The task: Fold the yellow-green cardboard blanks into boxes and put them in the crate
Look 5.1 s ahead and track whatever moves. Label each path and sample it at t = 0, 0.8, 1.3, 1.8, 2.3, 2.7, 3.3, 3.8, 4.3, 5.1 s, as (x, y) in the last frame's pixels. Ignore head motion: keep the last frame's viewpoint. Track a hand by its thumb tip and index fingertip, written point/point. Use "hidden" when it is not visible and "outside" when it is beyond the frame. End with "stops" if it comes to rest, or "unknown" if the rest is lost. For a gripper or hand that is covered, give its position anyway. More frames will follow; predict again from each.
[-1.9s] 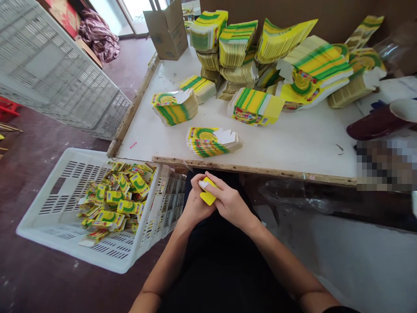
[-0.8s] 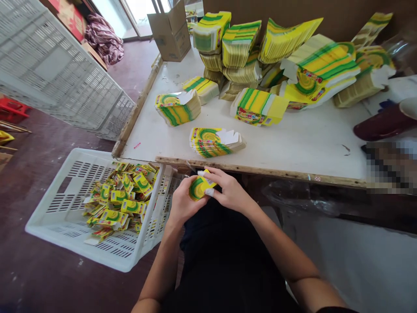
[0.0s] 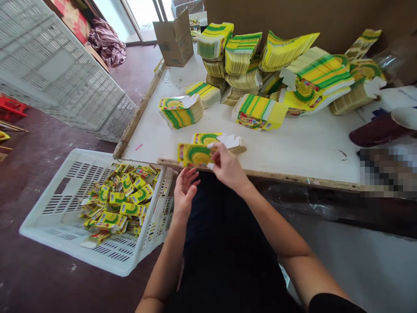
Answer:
yellow-green cardboard box: (197, 156) (187, 183) (203, 187) (215, 190) (208, 192) (207, 190) (209, 188) (209, 191) (124, 184) hidden
left hand: (193, 184)/(189, 170) (191, 181)/(186, 179) (184, 194)/(185, 166) (217, 200)/(210, 176) (214, 198)/(207, 182) (208, 196)/(205, 180) (210, 198)/(210, 181) (212, 199)/(211, 182) (155, 185)/(124, 174) (206, 189)/(203, 178)
right hand: (210, 166)/(204, 151) (195, 199)/(193, 193) (212, 184)/(203, 190) (209, 186)/(204, 168) (206, 197)/(198, 177) (211, 194)/(200, 178) (213, 198)/(203, 187) (214, 197)/(204, 187) (221, 171)/(217, 162) (220, 151)/(215, 144)

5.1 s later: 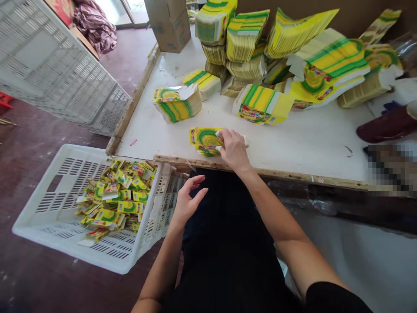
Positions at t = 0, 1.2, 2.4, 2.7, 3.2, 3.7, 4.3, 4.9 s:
yellow-green cardboard box: (210, 137) (193, 177) (211, 194) (206, 189) (202, 186) (198, 186) hidden hidden
left hand: (206, 187)/(203, 176) (174, 176)/(180, 171) (213, 198)/(210, 187) (213, 196)/(206, 179) (207, 193)/(200, 180) (202, 193)/(196, 179) (167, 184)/(161, 178) (197, 184)/(195, 176)
right hand: (221, 146)/(216, 139) (215, 177)/(206, 179) (208, 194)/(194, 175) (202, 197)/(196, 171) (206, 193)/(196, 180) (201, 195)/(193, 187) (219, 140)/(213, 133) (220, 146)/(214, 137)

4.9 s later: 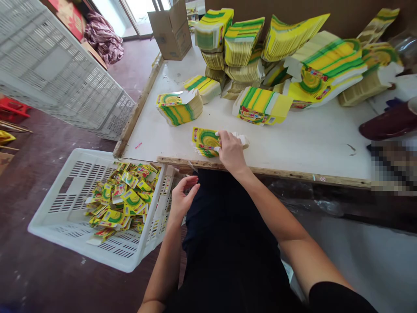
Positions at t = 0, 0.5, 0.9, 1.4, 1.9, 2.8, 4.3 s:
yellow-green cardboard box: (210, 138) (175, 183) (178, 183) (179, 184) (201, 180) (212, 188) (194, 183)
left hand: (199, 184)/(196, 177) (153, 186)/(172, 170) (156, 185)/(174, 171) (162, 188)/(177, 180) (191, 191)/(178, 166) (217, 193)/(210, 176) (197, 189)/(189, 174)
right hand: (220, 147)/(214, 138) (188, 191)/(191, 186) (188, 198)/(193, 190) (191, 197)/(190, 192) (213, 179)/(204, 185) (211, 180)/(200, 169) (203, 181)/(199, 163)

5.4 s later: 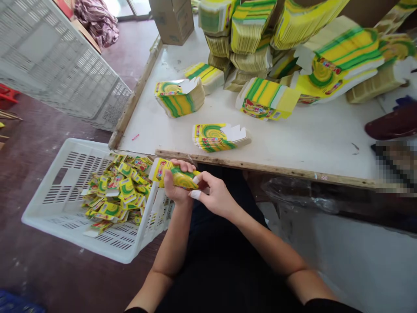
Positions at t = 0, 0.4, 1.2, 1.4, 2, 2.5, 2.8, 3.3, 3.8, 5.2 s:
yellow-green cardboard box: (176, 176) (188, 176) (201, 183) (207, 180) (206, 183) (205, 180) (203, 178) (131, 188) hidden hidden
yellow-green cardboard box: hidden hidden hidden hidden hidden hidden hidden (212, 135) (209, 133) (178, 181)
left hand: (167, 172)/(178, 167) (174, 179)/(184, 166) (212, 193)/(199, 168) (213, 189)/(201, 167) (213, 188)/(203, 169) (208, 191)/(204, 175) (207, 187)/(203, 173) (146, 184)/(125, 177) (202, 182)/(198, 170) (152, 188)/(186, 165)
right hand: (191, 191)/(195, 186) (195, 192)/(199, 180) (210, 182)/(202, 181) (208, 177)/(204, 162) (209, 181)/(197, 168) (211, 188)/(202, 185) (209, 184)/(200, 181) (221, 138)/(219, 134) (222, 141)/(219, 136) (190, 200)/(189, 194)

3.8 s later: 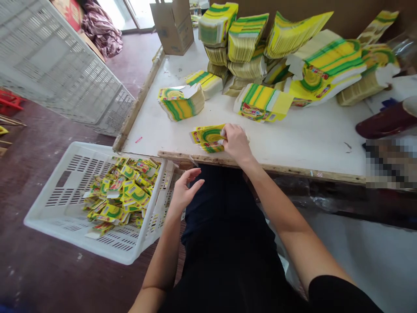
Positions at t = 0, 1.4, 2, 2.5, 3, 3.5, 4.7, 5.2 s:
yellow-green cardboard box: (210, 135) (181, 179) (209, 171) (209, 178) (210, 179) (211, 178) (207, 183) (211, 178)
left hand: (203, 180)/(200, 170) (157, 185)/(189, 164) (161, 180)/(180, 157) (214, 188)/(202, 170) (215, 188)/(201, 167) (215, 186)/(203, 166) (217, 189)/(209, 168) (213, 186)/(206, 168)
right hand: (222, 142)/(220, 137) (192, 198)/(191, 191) (222, 167)/(211, 173) (209, 180)/(200, 171) (220, 182)/(197, 177) (220, 178)/(198, 176) (203, 192)/(199, 166) (215, 180)/(206, 162)

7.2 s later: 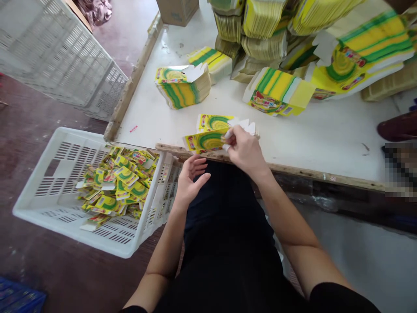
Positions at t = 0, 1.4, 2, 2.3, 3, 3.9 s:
yellow-green cardboard box: (210, 141) (200, 170) (214, 187) (221, 181) (218, 184) (213, 181)
left hand: (208, 173)/(199, 158) (203, 185)/(201, 166) (213, 209)/(212, 169) (225, 195)/(216, 173) (224, 193)/(216, 173) (216, 191)/(212, 173)
right hand: (227, 147)/(223, 142) (204, 186)/(207, 172) (228, 184)/(216, 192) (225, 175)/(232, 145) (216, 182)/(207, 162) (219, 187)/(213, 182)

